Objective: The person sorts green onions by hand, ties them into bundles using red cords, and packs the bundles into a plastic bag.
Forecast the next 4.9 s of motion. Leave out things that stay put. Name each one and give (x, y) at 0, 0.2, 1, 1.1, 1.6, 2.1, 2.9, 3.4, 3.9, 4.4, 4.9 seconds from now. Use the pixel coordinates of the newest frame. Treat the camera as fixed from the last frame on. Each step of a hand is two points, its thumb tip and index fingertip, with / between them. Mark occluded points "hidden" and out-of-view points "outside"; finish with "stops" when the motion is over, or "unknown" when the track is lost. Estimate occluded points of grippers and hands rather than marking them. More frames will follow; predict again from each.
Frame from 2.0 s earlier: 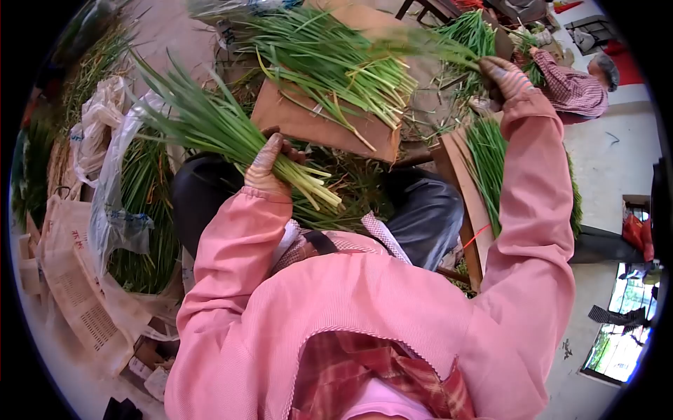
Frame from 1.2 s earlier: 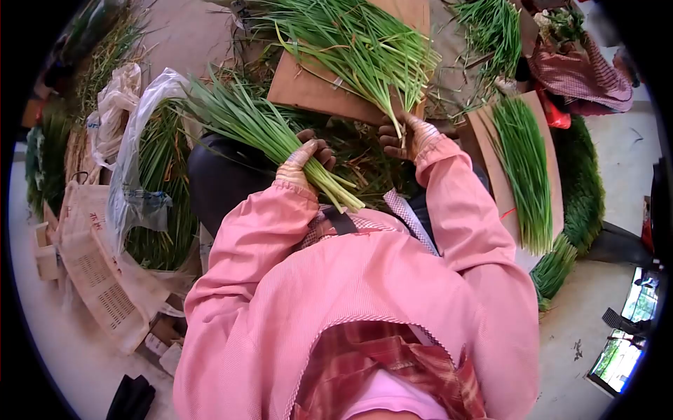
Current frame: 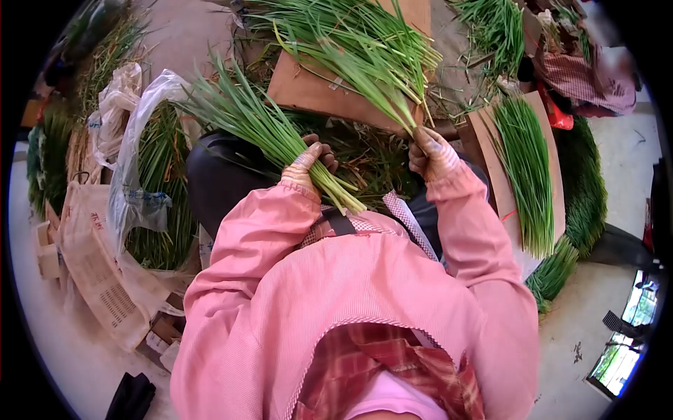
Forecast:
bunch of green onions: (268, 131) (265, 134) (253, 131) (255, 132) (268, 129) (261, 115) (172, 108) (207, 109) (193, 138) (213, 128) (256, 130)
small handful of green onions: (373, 89) (401, 74) outside outside (414, 35) hidden hidden hidden hidden hidden hidden
small handful of green onions: hidden hidden hidden hidden hidden hidden hidden (387, 40) (367, 68) (380, 54) (369, 78)
left hand: (317, 146)/(313, 138) (313, 149)/(310, 141) (305, 142)/(303, 135) (306, 143)/(305, 135) (324, 148)/(321, 136) (310, 121)/(299, 111) (195, 95)/(195, 78) (259, 101)/(254, 86) (249, 125)/(243, 105) (268, 121)/(261, 102) (315, 140)/(309, 136)
right hand: (419, 126)/(408, 130) (435, 124)/(431, 119) (549, 9)/(543, 10) (497, 44)/(495, 46) (434, 99)/(427, 101) (402, 128)/(405, 114) (412, 102)/(420, 87) (431, 74)/(432, 71) (412, 108)/(419, 93) (431, 85)/(435, 89) (406, 124)/(394, 128)

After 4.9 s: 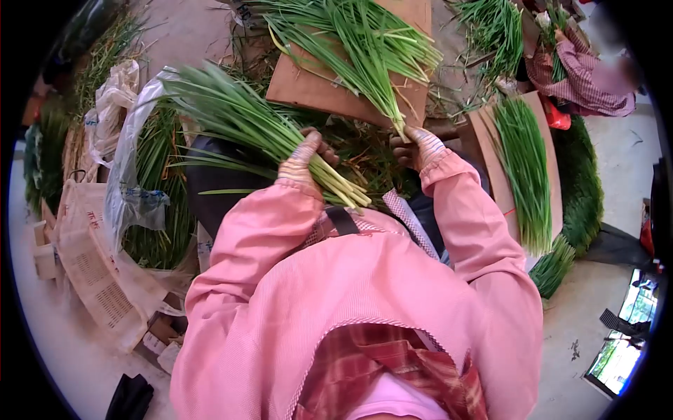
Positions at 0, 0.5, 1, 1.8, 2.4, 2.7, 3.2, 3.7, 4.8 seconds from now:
bunch of green onions: (258, 126) (297, 139) (286, 124) (290, 132) (284, 135) (287, 137) (295, 141) (236, 116) (286, 118)
small handful of green onions: (371, 76) (345, 86) (348, 90) (345, 95) (337, 94) (340, 88) (333, 81) (345, 82) (353, 76)
left hand: (317, 136)/(312, 133) (347, 152)/(344, 147) (345, 160)/(336, 148) (343, 164)/(331, 153) (333, 163)/(322, 151) (335, 160)/(325, 149) (333, 153)/(330, 152) (315, 155)/(300, 136) (336, 153)/(326, 145)
right hand: (407, 122)/(395, 126) (353, 145)/(349, 142) (345, 142)/(340, 137) (350, 127)/(348, 127) (360, 172)/(364, 161) (377, 154)/(387, 146) (340, 116)/(342, 115) (371, 133)/(374, 129) (344, 118)/(343, 100)

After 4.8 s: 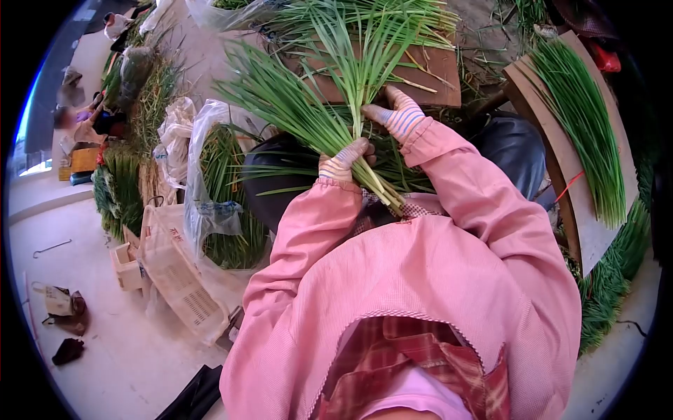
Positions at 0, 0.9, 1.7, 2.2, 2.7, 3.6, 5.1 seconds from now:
bunch of green onions: (310, 121) (301, 119) (260, 115) (301, 108) (333, 129) (271, 107) (241, 93)
small handful of green onions: (360, 65) (361, 62) (337, 59) (400, 57) hidden hidden hidden
left hand: (363, 141)/(356, 136) (358, 137)/(349, 125) (337, 118)/(329, 114) (363, 139)/(355, 129) (352, 129)/(363, 112) (313, 100)/(303, 93) (251, 66)/(256, 71)
right hand: (364, 106)/(362, 89) (374, 91)/(376, 80) (429, 118)/(433, 102) (396, 93)/(387, 96) (386, 154)/(381, 178) (371, 104)/(365, 106) (367, 89)/(379, 63)

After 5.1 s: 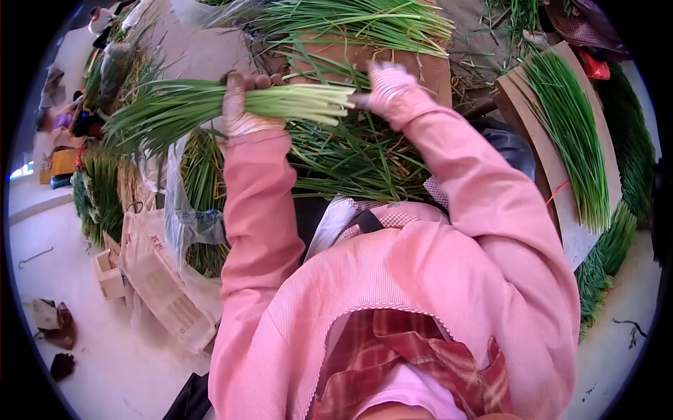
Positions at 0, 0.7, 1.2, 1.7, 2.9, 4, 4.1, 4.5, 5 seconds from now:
bunch of green onions: (226, 103) (362, 10) (316, 28) (354, 18) (618, 136) (584, 144) (588, 150) (582, 146) (589, 157)
left hand: (238, 73)/(243, 78) (380, 24)/(388, 18) (377, 38)/(365, 20) (430, 79)/(422, 58) (606, 55)/(597, 49) (586, 195)/(607, 184) (585, 195)/(607, 184) (585, 196)/(606, 178) (589, 181)/(608, 171)
right hand: (357, 97)/(371, 69) (380, 48)/outside (407, 54)/(396, 42) (435, 108)/(441, 80) (624, 210)/(625, 200) (601, 217)/(607, 208) (608, 227)/(611, 223) (592, 193)/(608, 177) (594, 199)/(599, 181)

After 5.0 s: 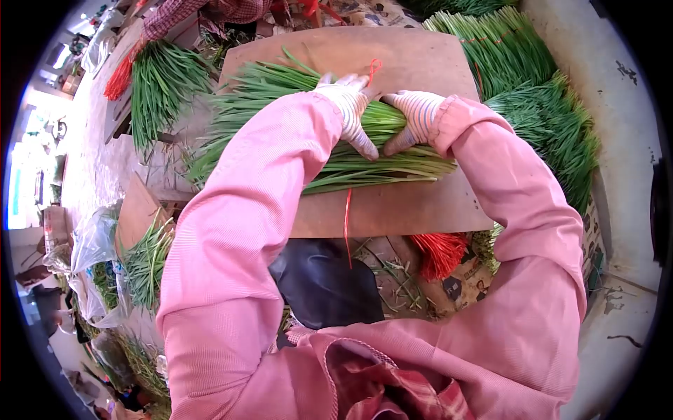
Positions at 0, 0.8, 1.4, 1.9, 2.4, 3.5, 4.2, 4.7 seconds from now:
bunch of green onions: (331, 131) (318, 132) (295, 143) (333, 144) (332, 154) (298, 150) (292, 142) (272, 155)
red cord: (348, 210) (354, 204) (346, 213) (344, 233) (389, 168) (380, 154) (381, 163) (382, 171)
left hand: (366, 147)/(378, 81) (369, 158)/(367, 102) (376, 166)/(371, 118) (373, 157)/(368, 100) (382, 171)/(369, 118) (376, 170)/(371, 119) (378, 180)/(392, 114) (365, 184)/(383, 133)
right hand: (395, 151)/(384, 111) (373, 69)/(374, 63) (370, 126)/(366, 113) (353, 234)/(349, 225) (403, 200)/(406, 168) (376, 141)/(375, 134) (398, 130)/(402, 142) (387, 197)/(382, 204)

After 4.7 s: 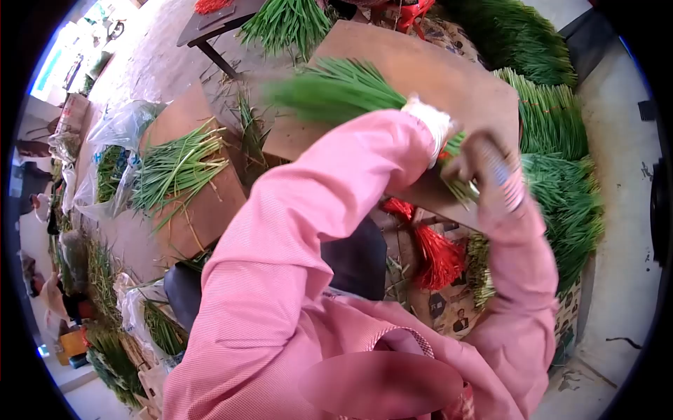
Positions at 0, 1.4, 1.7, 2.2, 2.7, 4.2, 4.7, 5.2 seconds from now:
bunch of green onions: (368, 105) (503, 69) (463, 61) (372, 105) (372, 112) (392, 131) (412, 140) (447, 211)
red cord: (450, 147) (426, 165) (426, 161) (426, 157) (426, 159) (470, 156) (446, 161) hidden
left hand: (431, 155)/(454, 126) (443, 175)/(441, 115) (407, 98)/(427, 105) (383, 208)/(384, 191) (309, 123)/(302, 110) (434, 169)/(450, 124) (433, 159)/(451, 123) (446, 239)/(472, 243)
right hand: (476, 137)/(469, 144) (443, 177)/(468, 105) (422, 146)/(431, 100) (423, 151)/(430, 121) (423, 149)/(430, 115) (479, 126)/(471, 132) (415, 200)/(416, 203) (511, 291)/(479, 269)

